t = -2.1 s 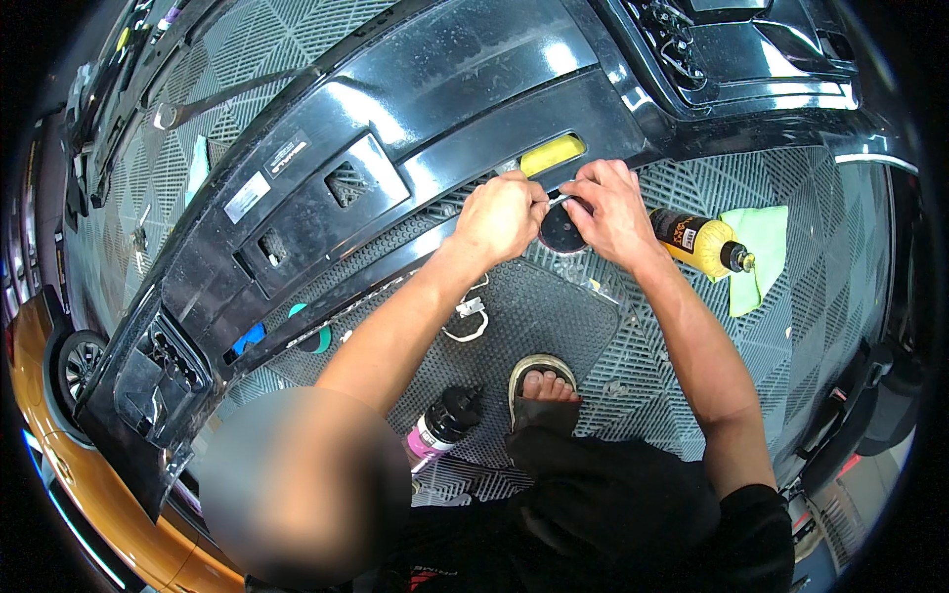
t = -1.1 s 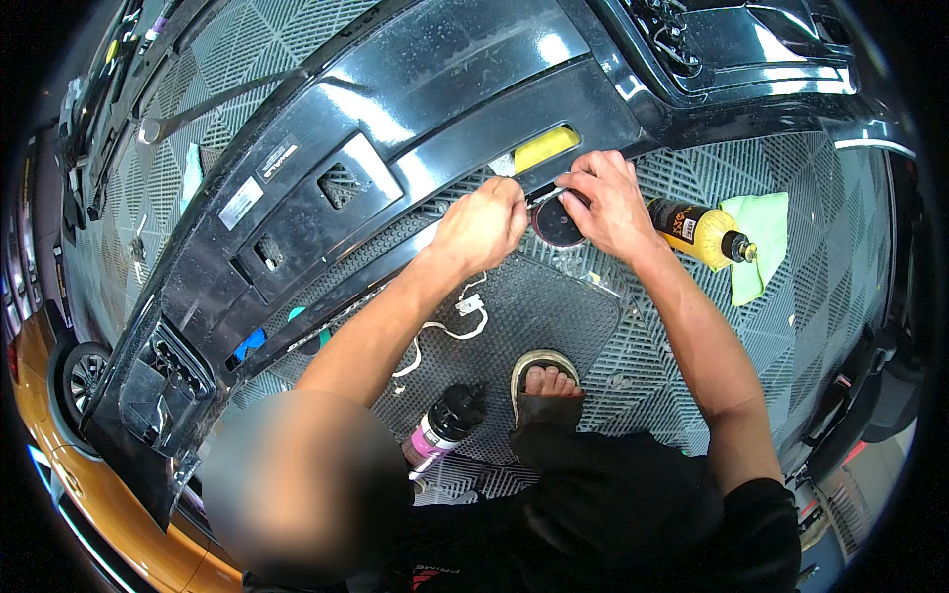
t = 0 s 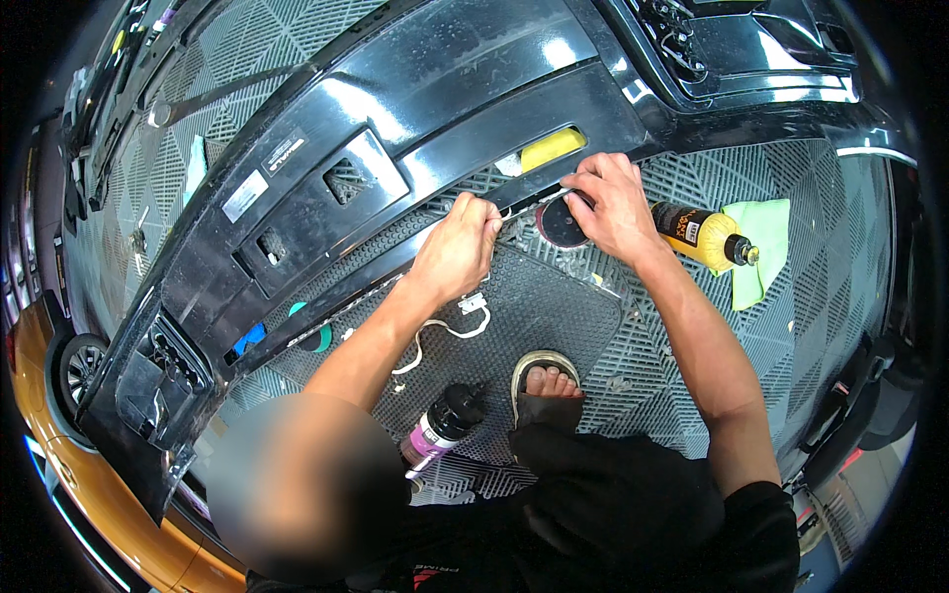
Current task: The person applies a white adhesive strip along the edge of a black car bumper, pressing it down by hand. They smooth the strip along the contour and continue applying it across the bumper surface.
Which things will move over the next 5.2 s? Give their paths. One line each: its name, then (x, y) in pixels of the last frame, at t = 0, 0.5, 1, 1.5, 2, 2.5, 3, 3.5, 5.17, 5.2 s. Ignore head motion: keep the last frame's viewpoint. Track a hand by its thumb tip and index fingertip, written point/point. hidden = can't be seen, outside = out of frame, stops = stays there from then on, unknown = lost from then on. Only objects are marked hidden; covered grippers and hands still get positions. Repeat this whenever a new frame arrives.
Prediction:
white adhesive strip: (513, 213) (512, 203) (510, 200) (514, 199) (512, 198) (515, 188) (489, 264) stops
left hand: (496, 224)/(489, 218) (497, 194)/(491, 193) (497, 193)/(493, 190) (502, 194)/(498, 190) (496, 192)/(492, 189) (499, 189)/(493, 187) (491, 292)/(483, 297) (477, 284)/(473, 242) (487, 297)/(491, 264) (478, 314)/(481, 284)
right hand: (574, 199)/(567, 183) (533, 217)/(530, 204) (532, 217)/(534, 211) (538, 219)/(526, 204) (529, 216)/(537, 212) (535, 195)/(541, 193) (513, 285)/(535, 284) (527, 256)/(541, 258) (568, 246)/(588, 212) (569, 244)/(588, 211)

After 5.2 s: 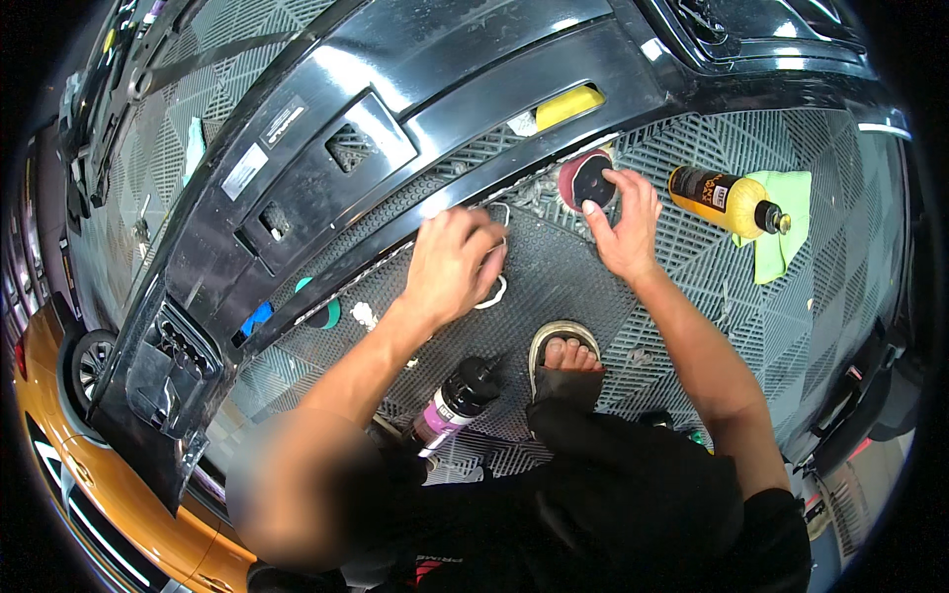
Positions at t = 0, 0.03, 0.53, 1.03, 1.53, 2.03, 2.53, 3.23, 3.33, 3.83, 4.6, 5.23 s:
white adhesive strip: (506, 216) (506, 216) (496, 229) (474, 279) (482, 277) (476, 269) (475, 265) (445, 160) (434, 169) outside (251, 38) (251, 38)
small razor blade: hidden hidden hidden (462, 258) (466, 254) (498, 195) (534, 199) (523, 243) (525, 246) (515, 252) (504, 264) (585, 270)
left hand: (502, 260)/(506, 224) (492, 278)/(495, 246) (470, 262)/(468, 254) (460, 278)/(456, 260) (472, 276)/(466, 258) (443, 300)/(445, 278) (445, 290)/(443, 282) (391, 214)/(391, 193) (353, 218)/(354, 197) unknown
right hand: (586, 206)/(606, 170) (587, 204)/(607, 169) (528, 250)/(529, 230) (466, 246)/(459, 247) (475, 240)/(468, 238) (515, 194)/(507, 191) (549, 197)/(544, 194) (532, 238)/(529, 235) (528, 242)/(526, 240) (521, 243)/(519, 240) (511, 253)/(502, 254) (558, 274)/(543, 271)

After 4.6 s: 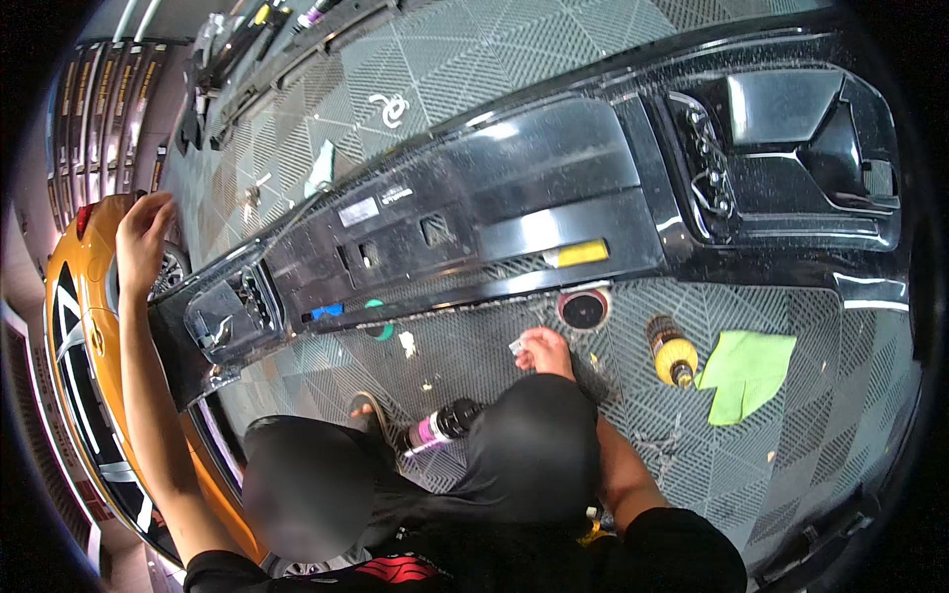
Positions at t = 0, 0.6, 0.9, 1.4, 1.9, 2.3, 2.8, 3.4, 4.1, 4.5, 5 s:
small razor blade: (517, 345) (569, 371) (596, 384) (603, 341) (635, 272) (624, 270) (627, 275) (614, 276) stops
left hand: (166, 205)/(169, 199) (265, 299)/(270, 298) (432, 318)/(438, 312) (575, 333)/(603, 293) (570, 284)/(579, 275) (580, 259)/(590, 248) (583, 289)/(593, 278) (585, 283)/(600, 266) (586, 294)/(605, 271) stops
right hand: (525, 340)/(520, 338) (551, 367)/(543, 361) (590, 392)/(594, 369) (596, 344)/(599, 338) (633, 272)/(644, 260) (628, 267)/(628, 261) (634, 274)/(635, 264) (626, 279)/(621, 272) (633, 278)/(626, 269) (632, 279)/(637, 274) (624, 282)/(637, 281)

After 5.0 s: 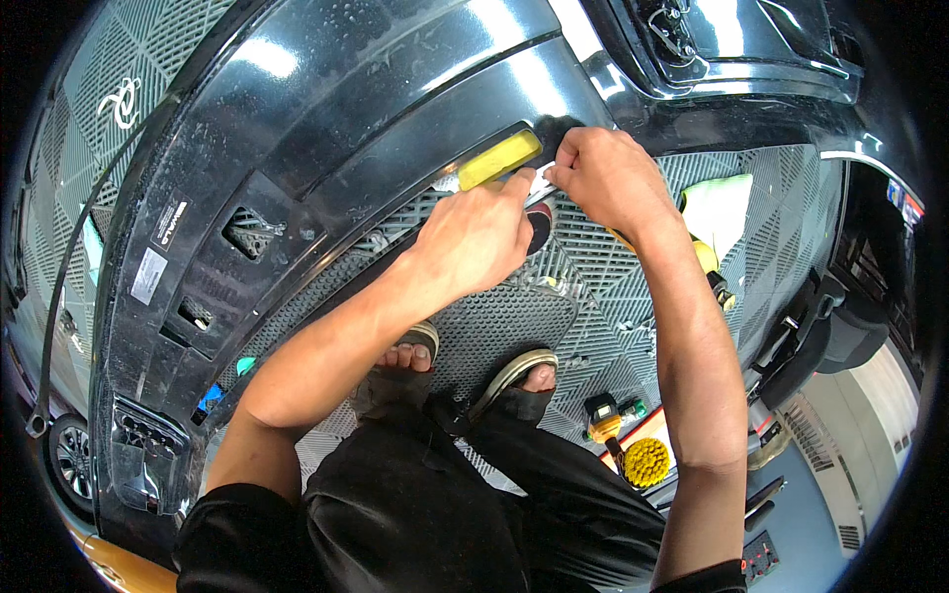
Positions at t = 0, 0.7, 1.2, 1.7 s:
right hand: (558, 175)/(571, 166) (555, 177)/(554, 166) (561, 170)/(550, 163) (553, 171)/(546, 166)

